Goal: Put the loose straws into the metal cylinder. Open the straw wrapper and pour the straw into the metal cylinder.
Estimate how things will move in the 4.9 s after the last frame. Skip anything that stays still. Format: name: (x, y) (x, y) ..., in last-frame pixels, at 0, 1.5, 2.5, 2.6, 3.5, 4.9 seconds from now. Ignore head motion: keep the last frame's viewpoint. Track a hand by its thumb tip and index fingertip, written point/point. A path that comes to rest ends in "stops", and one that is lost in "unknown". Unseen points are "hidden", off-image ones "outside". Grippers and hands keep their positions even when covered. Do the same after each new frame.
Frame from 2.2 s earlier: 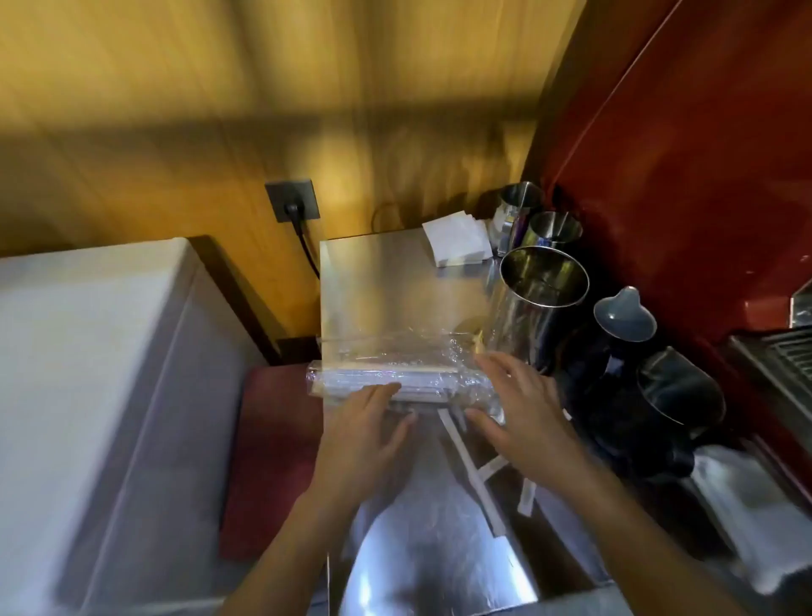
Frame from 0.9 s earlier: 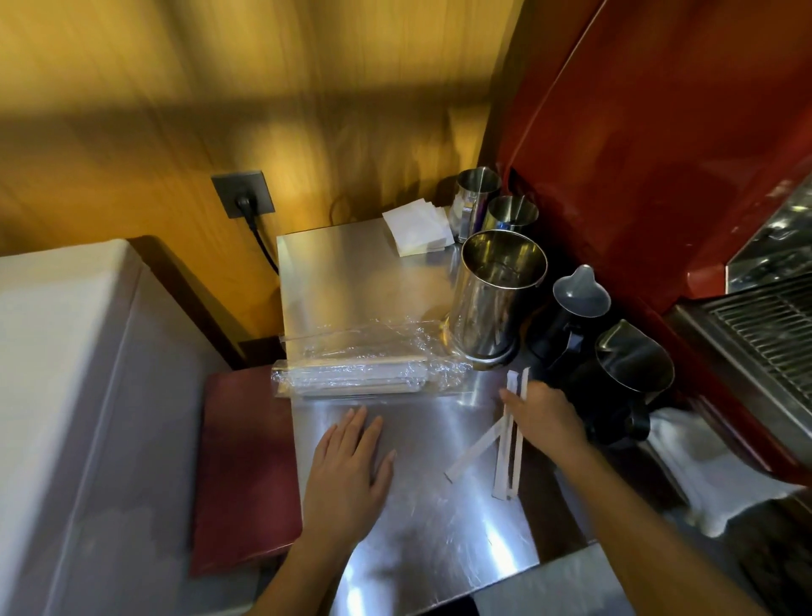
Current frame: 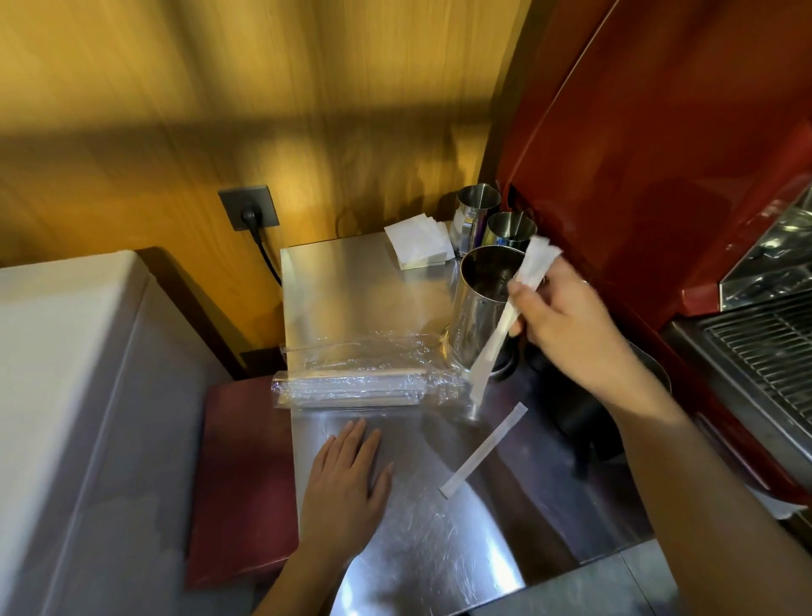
white paper-wrapped straw: (483, 450) (473, 461) (481, 269) (481, 272) hidden hidden
clear plastic bag: (368, 376) (368, 376) (368, 376) (368, 376) (364, 381) (358, 400)
bundle of white paper-wrapped straws: (354, 389) (354, 389) (354, 389) (354, 389) (350, 391) (369, 470)
left hand: (387, 470)/(376, 447) (386, 468)/(377, 444) (387, 473)/(377, 447) (388, 474)/(378, 447) (368, 417)/(373, 384) (389, 445)/(372, 452)
right hand: (508, 277)/(505, 274) (485, 448)/(471, 440) (492, 276)/(498, 272) (491, 282)/(494, 278) (403, 394)/(394, 369) (388, 305)/(382, 304)

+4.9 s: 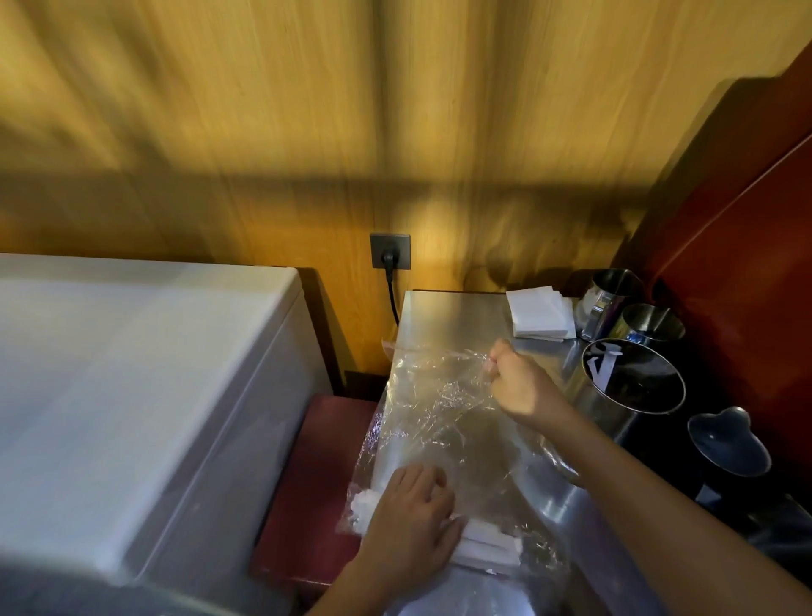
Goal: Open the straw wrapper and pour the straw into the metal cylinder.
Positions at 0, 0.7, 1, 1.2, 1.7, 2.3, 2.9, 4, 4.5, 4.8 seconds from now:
clear plastic bag: (444, 457) (457, 442) (454, 446) (462, 448) (456, 443) (437, 420) (401, 409) (412, 294) (444, 389) (441, 432)
bundle of white paper-wrapped straws: (438, 533) (445, 550) (444, 545) (453, 546) (441, 554) (435, 528) (418, 518) (472, 406) (577, 457) (558, 465)
left hand: (463, 515)/(444, 515) (479, 535)/(476, 530) (473, 527)/(464, 529) (470, 413)/(451, 365) (469, 299)/(460, 301) (448, 296)/(422, 243) (516, 258)/(495, 258) (508, 264)/(503, 266) (462, 299)/(461, 302) (452, 363)/(459, 338)
right hand: (495, 372)/(490, 369) (503, 305)/(506, 316) (494, 309)/(494, 319) (485, 313)/(483, 320) (498, 327)/(501, 278) (515, 357)/(511, 355) (487, 359)/(487, 353) (556, 409)/(556, 407) (630, 374)/(629, 370) (569, 399)/(565, 395)

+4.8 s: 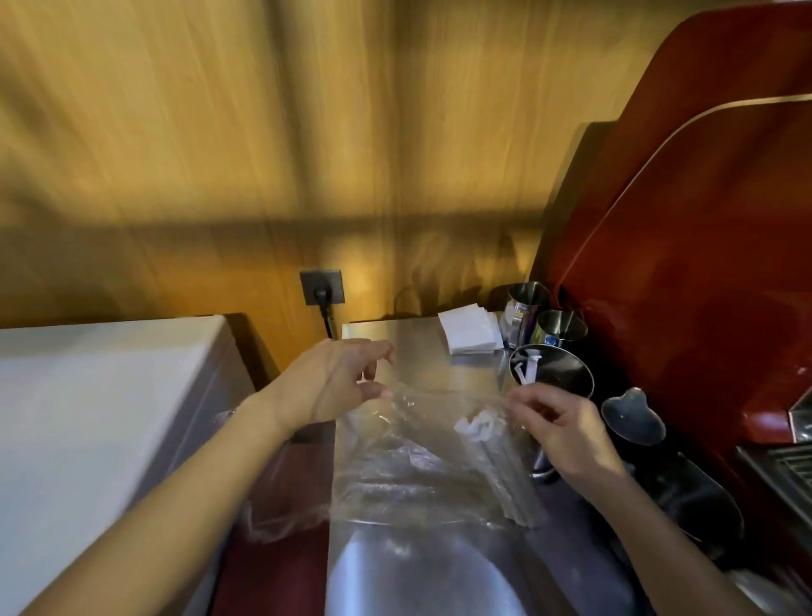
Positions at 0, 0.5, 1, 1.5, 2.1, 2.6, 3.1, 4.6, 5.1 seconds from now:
clear plastic bag: (393, 457) (373, 450) (372, 451) (394, 413) (431, 337) (475, 310) (648, 265) (700, 282) (634, 289)
bundle of white paper-wrapped straws: (501, 466) (435, 484) (426, 495) (443, 473) (472, 418) (539, 416) (697, 397) (742, 416) (675, 383)
left hand: (395, 389)/(399, 363) (367, 380)/(365, 385) (413, 386)/(401, 364) (480, 339)/(461, 357) (491, 252)/(473, 269) (571, 196)/(554, 210) outside/(796, 127) (716, 170)/(722, 169) (595, 182)/(598, 182)
right hand: (502, 404)/(498, 401) (519, 390)/(515, 386) (513, 444)/(513, 435) (523, 448)/(522, 422) (553, 445)/(545, 443) (663, 415)/(642, 422) outside outside outside

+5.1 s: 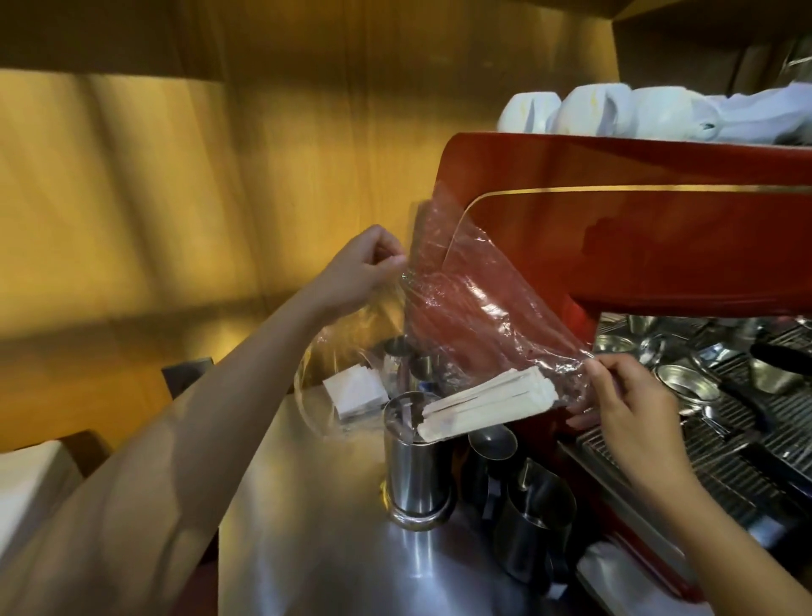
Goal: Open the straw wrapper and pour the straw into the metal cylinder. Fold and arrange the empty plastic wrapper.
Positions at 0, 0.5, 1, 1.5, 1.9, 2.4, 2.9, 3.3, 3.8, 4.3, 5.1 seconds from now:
clear plastic bag: (447, 337) (416, 350) (417, 345) (396, 332) (384, 338) (387, 340) (372, 334) (375, 320) (399, 324) (412, 341) (412, 320)
bundle of white paper-wrapped straws: (487, 404) (453, 397) (455, 398) (450, 375) (442, 386) (446, 384) (414, 419) stops
left hand: (405, 258)/(403, 259) (344, 289)/(340, 287) (331, 328)/(333, 325) (297, 335)/(301, 334) (296, 349)/(301, 349) (307, 358)/(312, 360) (291, 352)/(294, 352) (297, 343)/(301, 340) (342, 351)/(322, 336) (398, 424)/(367, 379) (361, 374)/(360, 376)
right hand: (588, 359)/(576, 372) (532, 312)/(532, 322) (506, 362)/(505, 358) (486, 286)/(487, 291) (475, 286)/(476, 288) (467, 319)/(465, 317) (456, 298)/(455, 299) (462, 288)/(464, 291) (480, 297)/(490, 303) (478, 313)/(485, 320) (481, 306)/(487, 314)

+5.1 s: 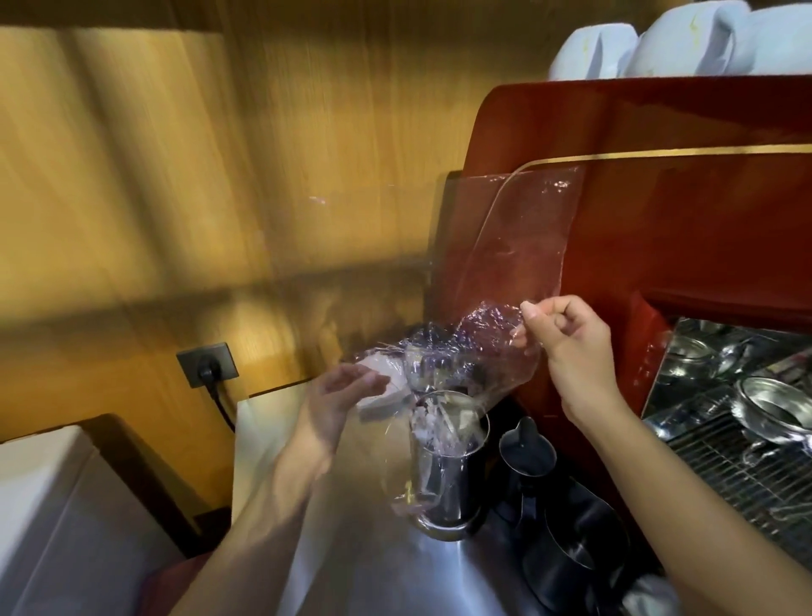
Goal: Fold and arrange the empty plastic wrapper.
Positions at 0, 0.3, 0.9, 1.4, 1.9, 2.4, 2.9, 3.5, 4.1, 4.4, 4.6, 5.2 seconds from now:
clear plastic bag: (438, 318) (409, 318) (344, 406) (271, 464) (263, 478) (286, 422) (287, 484) (296, 498) (327, 573) (287, 596) (277, 598) (273, 522)
left hand: (378, 378)/(378, 378) (323, 344)/(341, 368) (225, 385)/(220, 397) (134, 468)/(131, 479) (89, 494)/(154, 460) (154, 492)/(159, 519) (194, 548)/(180, 555) (140, 587)/(147, 588) (197, 567)/(191, 544) (199, 521)/(198, 536) (224, 489)/(225, 494) (138, 516)/(237, 495)
right hand: (523, 304)/(530, 314) (499, 304)/(499, 318) (430, 340)/(440, 326) (383, 485)/(368, 380) (391, 435)/(369, 413) (397, 331)/(386, 345) (380, 423)/(373, 421) (426, 456)/(426, 469) (413, 431)/(387, 446) (375, 466)/(335, 440) (325, 526)/(314, 505) (334, 476)/(328, 465)

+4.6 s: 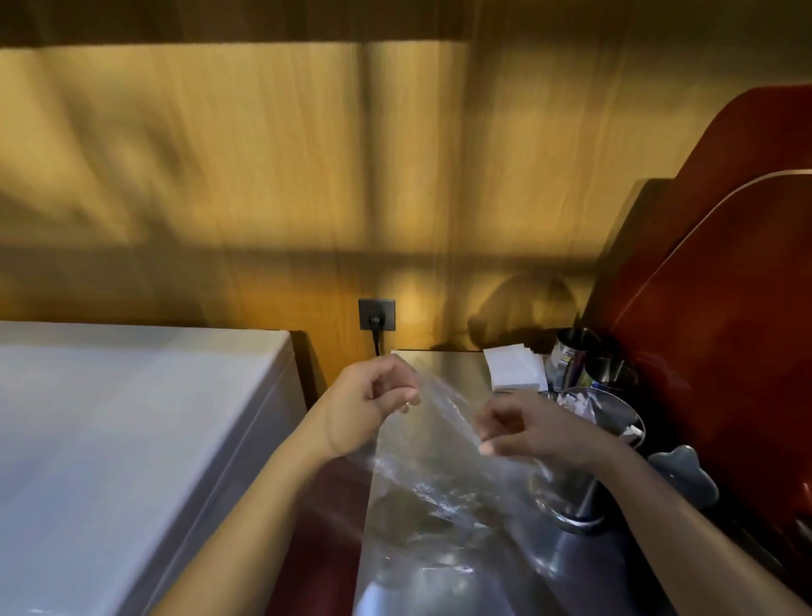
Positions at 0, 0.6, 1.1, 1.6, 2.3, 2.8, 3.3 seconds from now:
clear plastic bag: (438, 483) (435, 433) (439, 436) (448, 493) (447, 498) (428, 467) (437, 468)
left hand: (418, 389)/(421, 391) (354, 389)/(405, 408) (409, 440)/(398, 442) (383, 440)/(388, 440) (422, 488)/(423, 489) (410, 451)/(404, 444) (425, 446)/(417, 432)
right hand: (477, 450)/(471, 432) (491, 416)/(486, 407) (495, 428)/(490, 434) (508, 458)/(501, 449) (461, 436)/(427, 411) (442, 425)/(444, 395) (449, 424)/(453, 409)

